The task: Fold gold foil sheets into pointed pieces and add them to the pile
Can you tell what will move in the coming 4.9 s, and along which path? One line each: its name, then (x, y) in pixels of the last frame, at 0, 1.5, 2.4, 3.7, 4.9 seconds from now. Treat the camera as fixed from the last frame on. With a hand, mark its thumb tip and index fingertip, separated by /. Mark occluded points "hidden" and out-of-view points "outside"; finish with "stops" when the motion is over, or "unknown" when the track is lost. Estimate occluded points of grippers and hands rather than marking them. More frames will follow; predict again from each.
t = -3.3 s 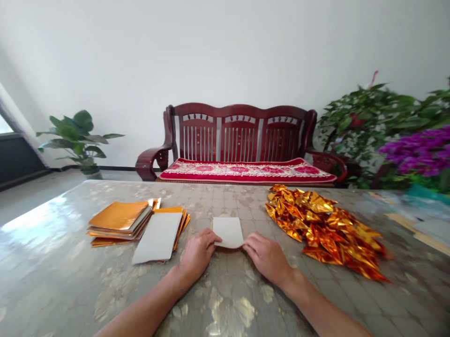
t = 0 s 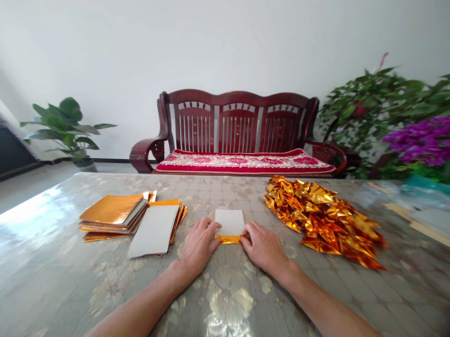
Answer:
gold foil sheet with white backing: (229, 227) (227, 229) (231, 252) (232, 228) (230, 230)
left hand: (219, 237)/(221, 231) (228, 262)/(230, 263) (228, 240)/(233, 230) (225, 238)/(224, 244) (220, 238)/(221, 237)
right hand: (244, 236)/(245, 236) (246, 233)/(249, 231) (242, 242)/(235, 226) (241, 241)/(240, 244) (240, 235)/(237, 239)

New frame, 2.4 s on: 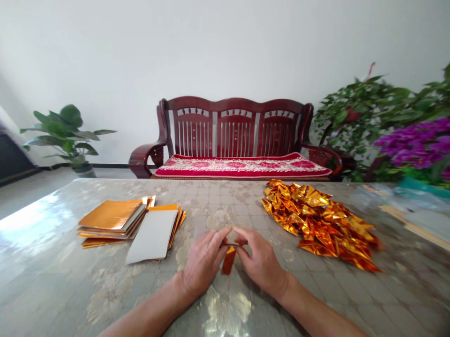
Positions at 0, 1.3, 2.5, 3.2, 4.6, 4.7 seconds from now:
gold foil sheet with white backing: (229, 256) (230, 232) stops
left hand: (226, 243)/(230, 233) (224, 242)/(222, 248) (219, 242)/(219, 241) (219, 239)/(217, 240) (218, 240)/(218, 234) (219, 240)/(218, 235)
right hand: (239, 246)/(232, 229) (239, 245)/(238, 247) (238, 239)/(236, 243) stops

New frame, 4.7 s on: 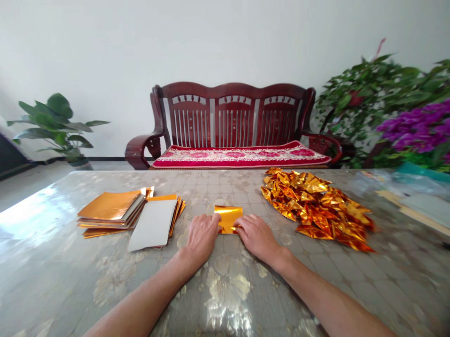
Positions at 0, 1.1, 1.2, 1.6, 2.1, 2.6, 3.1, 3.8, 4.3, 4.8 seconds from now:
left hand: (219, 228)/(218, 223) (220, 227)/(218, 230) (220, 227)/(218, 230) (219, 227)/(218, 226) (221, 227)/(220, 229) (222, 246)/(227, 244) (215, 245)/(218, 247) (223, 234)/(220, 234) (221, 232)/(219, 234) (229, 226)/(226, 243)
right hand: (238, 228)/(235, 228) (240, 227)/(240, 232) (240, 227)/(239, 231) (239, 229)/(235, 230) (237, 231)/(237, 233) (235, 239)/(233, 240) (250, 236)/(251, 245) (243, 236)/(243, 237) (247, 226)/(245, 231) (232, 237)/(230, 219)

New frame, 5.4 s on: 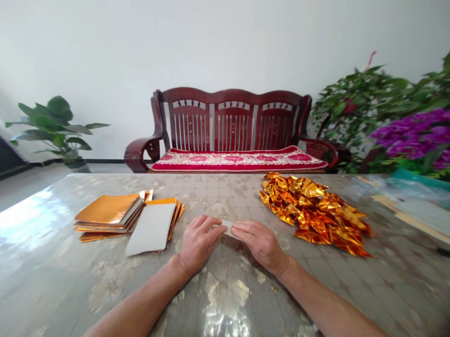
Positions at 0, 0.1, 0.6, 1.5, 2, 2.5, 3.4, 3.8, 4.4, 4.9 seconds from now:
gold foil sheet with white backing: (229, 229) (230, 231) (229, 228) (227, 227) (227, 227) (227, 227) (226, 227) (227, 227) (230, 230) (226, 242)
left hand: (222, 232)/(227, 226) (221, 231)/(227, 227) (222, 239)/(221, 242) (219, 230)/(217, 232) (220, 229)/(215, 232) (219, 230)/(215, 230) (219, 246)/(224, 242) (213, 247)/(218, 240) (210, 234)/(218, 224) (219, 235)/(226, 224)
right hand: (242, 236)/(231, 231) (243, 233)/(233, 230) (238, 242)/(237, 243) (237, 231)/(238, 234) (238, 230)/(239, 234) (239, 231)/(235, 231) (233, 239)/(230, 237) (239, 242)/(237, 242) (236, 252)/(232, 255) (241, 236)/(229, 236)

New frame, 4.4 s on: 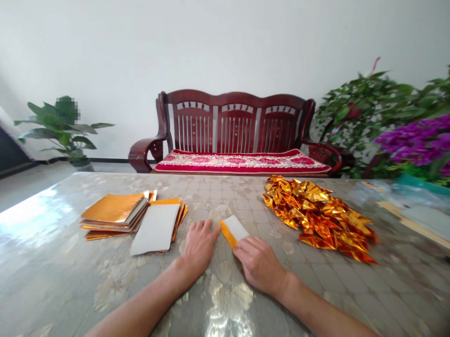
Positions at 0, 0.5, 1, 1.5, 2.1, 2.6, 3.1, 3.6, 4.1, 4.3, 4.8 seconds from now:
gold foil sheet with white backing: (234, 232) (230, 244) (229, 244) (229, 245) (234, 234) (231, 235) (231, 230) (231, 229) (229, 230) stops
left hand: (213, 236)/(221, 226) (222, 237)/(229, 226) (222, 236)/(225, 230) (222, 234)/(226, 229) (235, 257)/(238, 243) (227, 253)/(228, 244) (225, 238)/(225, 242) (222, 235)/(222, 238) (219, 230)/(216, 237) (218, 232)/(216, 237) (216, 234)/(214, 238)
right hand: (240, 254)/(236, 257) (245, 238)/(233, 239) (240, 239)/(231, 236) (242, 237)/(232, 236) (245, 239)/(242, 241) (244, 242)/(244, 243) (242, 238)/(241, 237) (241, 227)/(243, 233) (242, 229)/(242, 233) (241, 230)/(240, 232) (243, 232)/(242, 236)

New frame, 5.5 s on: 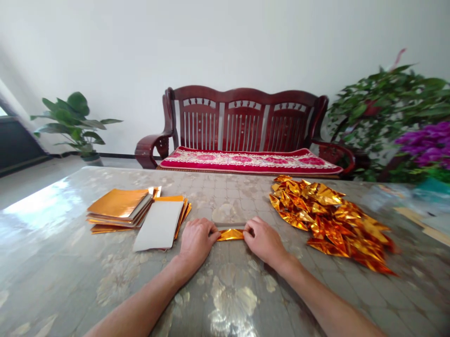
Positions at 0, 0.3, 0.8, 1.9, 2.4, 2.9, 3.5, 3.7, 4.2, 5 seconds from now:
left hand: (219, 233)/(215, 237) (217, 230)/(213, 235) (216, 228)/(212, 234) (218, 231)/(218, 232) (224, 244)/(230, 235) (231, 251)/(230, 238) (232, 250)/(230, 234) (233, 251)/(230, 233) (232, 254)/(232, 233) (231, 256)/(232, 233)
right hand: (248, 231)/(247, 236) (248, 232)/(247, 235) (247, 230)/(247, 235) (245, 228)/(248, 233) (245, 227)/(248, 233) (246, 232)/(244, 235) (238, 245)/(231, 238) (240, 243)/(232, 237) (258, 232)/(245, 226) (245, 231)/(245, 221)

